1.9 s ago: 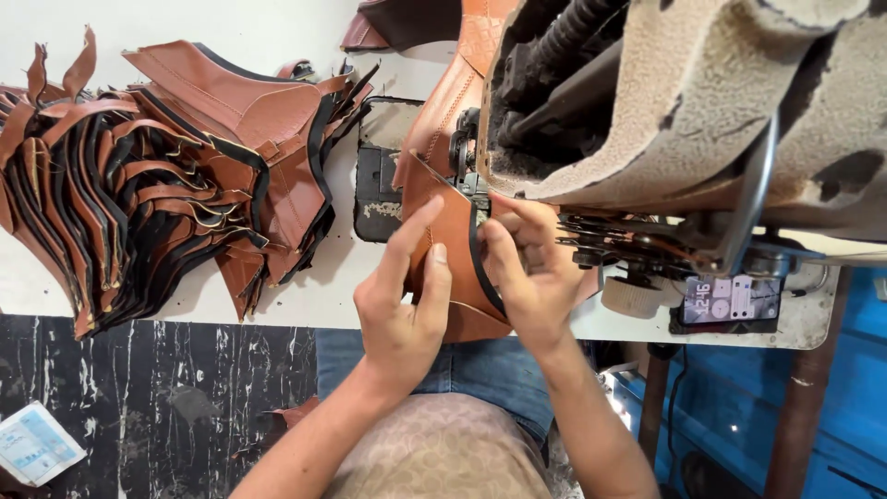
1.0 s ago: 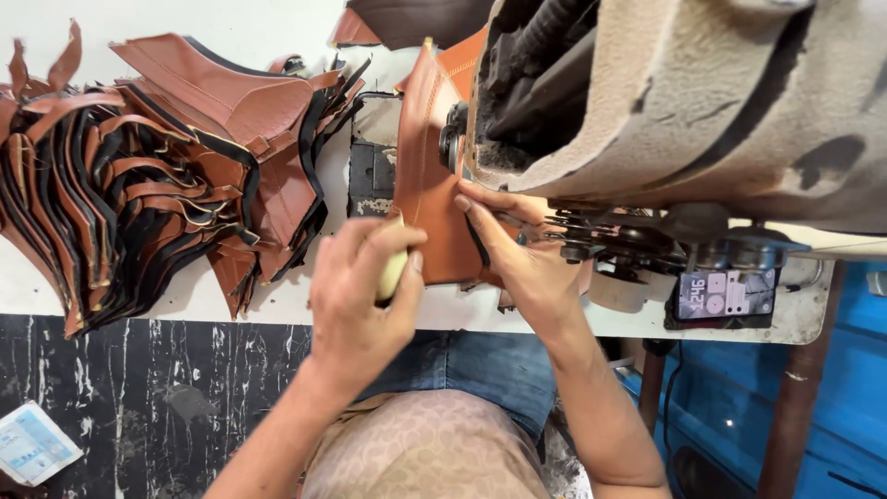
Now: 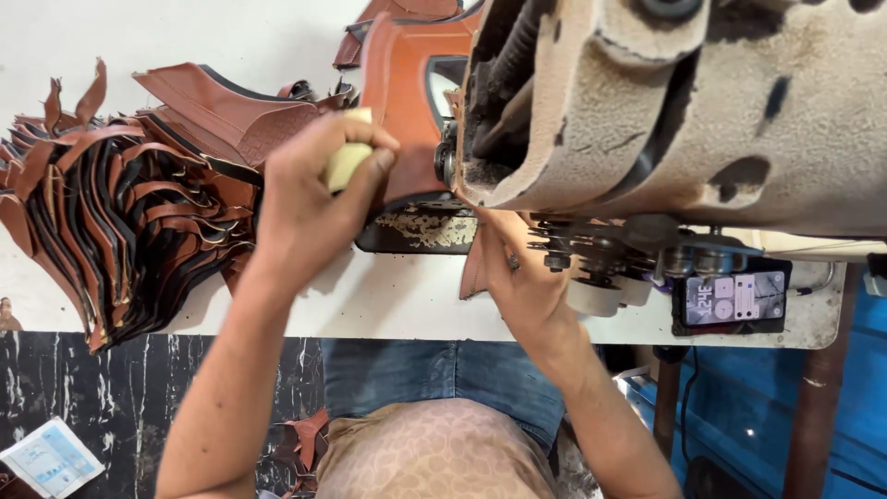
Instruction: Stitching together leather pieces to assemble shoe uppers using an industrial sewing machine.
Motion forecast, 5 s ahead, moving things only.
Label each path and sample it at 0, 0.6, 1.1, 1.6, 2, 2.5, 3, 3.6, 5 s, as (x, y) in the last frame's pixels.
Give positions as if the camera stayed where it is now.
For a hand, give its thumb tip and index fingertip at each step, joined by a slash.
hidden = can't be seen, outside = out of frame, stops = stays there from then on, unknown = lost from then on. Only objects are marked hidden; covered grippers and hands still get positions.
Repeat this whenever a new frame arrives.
brown leather shoe upper piece: (407, 155) (395, 199) (408, 161) (422, 119) (416, 71) (416, 71) (416, 71) hidden hidden
brown leather shoe upper piece: hidden hidden hidden hidden (498, 258) (440, 256) (428, 230) (415, 192) (404, 186)
left hand: (386, 158)/(385, 146) (411, 236)/(406, 225) (439, 279)/(375, 218) (408, 219)/(375, 142) (399, 220)/(371, 171) (419, 228)/(410, 176) (439, 263)/(418, 262) (379, 207)/(392, 183) (423, 236)/(411, 199)
right hand: (478, 225)/(471, 201) (460, 221)/(457, 197) (463, 223)/(458, 198) (476, 208)/(490, 192) (493, 257)/(531, 233) (465, 218)/(463, 193) (462, 221)/(457, 196) (457, 221)/(450, 200) (466, 223)/(461, 199)

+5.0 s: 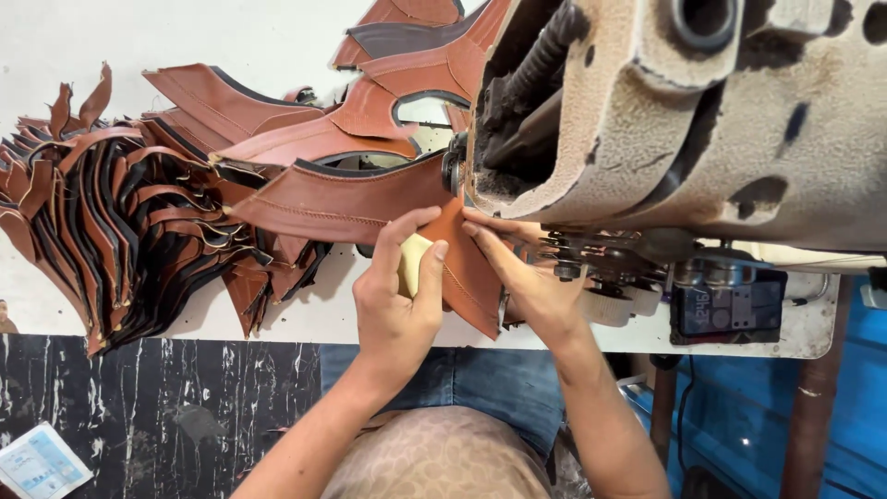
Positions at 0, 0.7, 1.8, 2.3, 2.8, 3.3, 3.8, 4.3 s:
brown leather shoe upper piece: (423, 198) (437, 136) (458, 75) (458, 75) (458, 75) hidden hidden hidden
brown leather shoe upper piece: hidden hidden (461, 278) (456, 270) (442, 238) (442, 192) (446, 149) (395, 187)
left hand: (439, 248)/(428, 212) (429, 253)/(389, 186) (442, 269)/(420, 212) (436, 224)/(434, 192) (413, 275)/(420, 248) (410, 184)/(427, 158) (409, 135)/(419, 117) (396, 227)/(396, 215)
right hand: (480, 235)/(475, 211) (503, 213)/(490, 210) (491, 279)/(508, 233) (474, 238)/(474, 213) (476, 231)/(474, 209) (473, 230)/(465, 207) (481, 238)/(475, 207) (513, 236)/(528, 211)

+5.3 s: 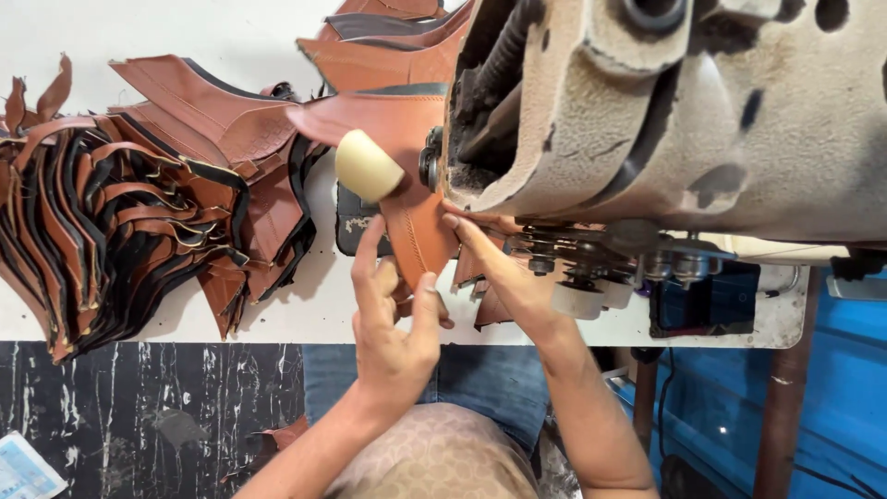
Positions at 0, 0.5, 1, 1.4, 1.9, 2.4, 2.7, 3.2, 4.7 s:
brown leather shoe upper piece: (409, 155) (417, 108) (402, 80) (402, 80) (402, 80) hidden hidden hidden hidden
brown leather shoe upper piece: hidden hidden (444, 271) (428, 258) (417, 231) (410, 206) (412, 181) (397, 144) (395, 137)
left hand: (431, 281)/(374, 217) (398, 223)/(373, 149) (432, 276)/(384, 218) (411, 235)/(394, 180) (427, 267)/(399, 277) (378, 220)/(387, 196) (385, 171)/(398, 149) (367, 143)/(374, 121) (405, 266)/(365, 208)
right hand: (469, 237)/(453, 208) (499, 209)/(512, 173) (537, 251)/(507, 233) (462, 226)/(452, 203) (452, 226)/(444, 199) (454, 225)/(444, 203) (454, 225)/(444, 204) (482, 234)/(470, 212) (455, 235)/(444, 203)

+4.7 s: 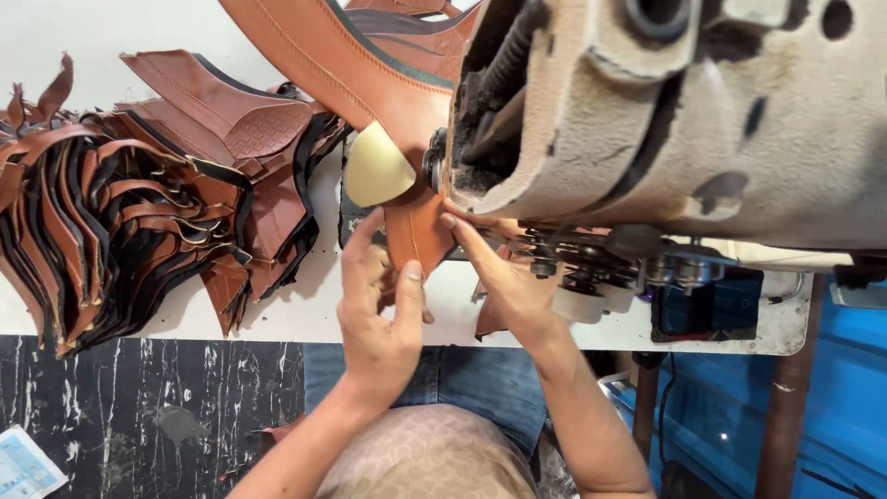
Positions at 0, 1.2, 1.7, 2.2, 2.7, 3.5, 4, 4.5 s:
brown leather shoe upper piece: (412, 139) (429, 77) (429, 77) (429, 77) hidden hidden hidden hidden
brown leather shoe upper piece: hidden (428, 260) (429, 260) (419, 234) (417, 190) (396, 153) (395, 197) (411, 166)
left hand: (416, 269)/(377, 209) (421, 265)/(409, 218) (415, 234)/(406, 183) (404, 281)/(400, 262) (388, 193)/(395, 168) (376, 165)/(376, 157) (419, 249)/(411, 214) (438, 293)/(375, 228)
right hand: (466, 238)/(456, 205) (462, 238)/(468, 205) (456, 224)/(452, 199) (460, 227)/(453, 204) (458, 228)/(449, 204) (497, 229)/(497, 210) (455, 234)/(455, 207) (465, 235)/(458, 207)

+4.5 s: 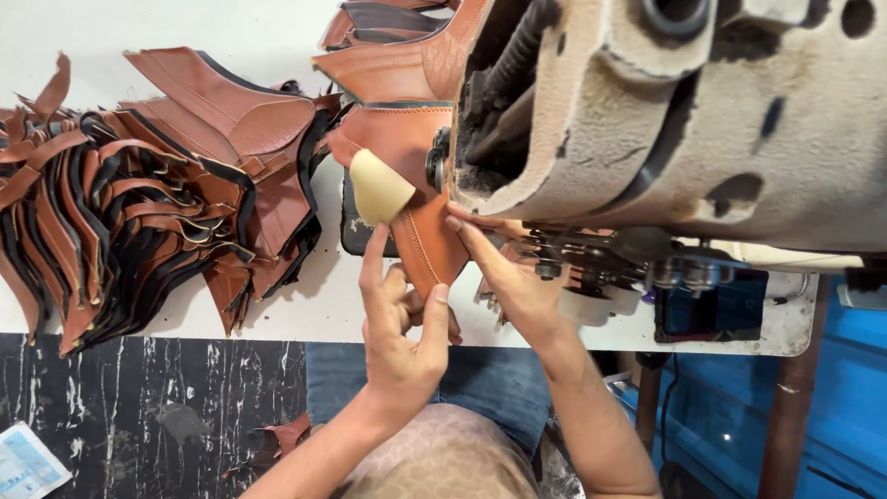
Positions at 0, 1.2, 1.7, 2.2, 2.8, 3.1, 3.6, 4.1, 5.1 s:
brown leather shoe upper piece: (413, 166) (424, 68) (424, 68) (424, 68) hidden hidden hidden hidden hidden
brown leather shoe upper piece: hidden (444, 270) (434, 247) (427, 232) (420, 185) (421, 152) (377, 165) (398, 191) (408, 134)
left hand: (441, 293)/(378, 229) (426, 260)/(409, 204) (424, 211)/(417, 182) (399, 264)/(403, 243) (393, 173)/(403, 151) (408, 136)/(411, 118) (384, 210)/(388, 188) (404, 231)/(402, 209) (414, 264)/(369, 204)
right hand: (467, 235)/(461, 208) (469, 241)/(472, 211) (460, 223)/(455, 198) (463, 226)/(456, 201) (457, 225)/(452, 203) (457, 241)/(451, 215) (518, 239)/(529, 220) (471, 229)/(475, 208) (460, 231)/(452, 201)

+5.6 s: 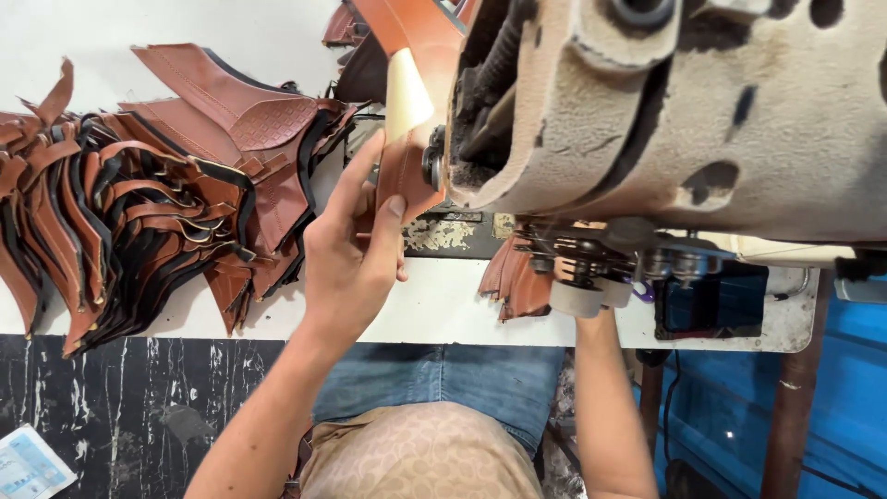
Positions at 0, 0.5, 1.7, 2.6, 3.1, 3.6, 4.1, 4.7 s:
brown leather shoe upper piece: (413, 111) (440, 69) (440, 69) (440, 69) hidden hidden hidden hidden
brown leather shoe upper piece: hidden (522, 263) (423, 232) (414, 152) (379, 157) (396, 203) (397, 167) (402, 137)
left hand: (397, 206)/(380, 133) (404, 276)/(387, 246) (406, 295)/(399, 283) (388, 154)/(401, 140) (363, 182)/(359, 170) (413, 252)/(405, 233) (425, 284)/(364, 218) (392, 223)/(364, 154)
right hand: (550, 210)/(548, 210) (508, 245)/(552, 221) (453, 229)/(448, 208) (448, 235)/(447, 208) (482, 230)/(452, 188) (458, 224)/(455, 200) (458, 228)/(450, 208) (511, 209)/(513, 196)

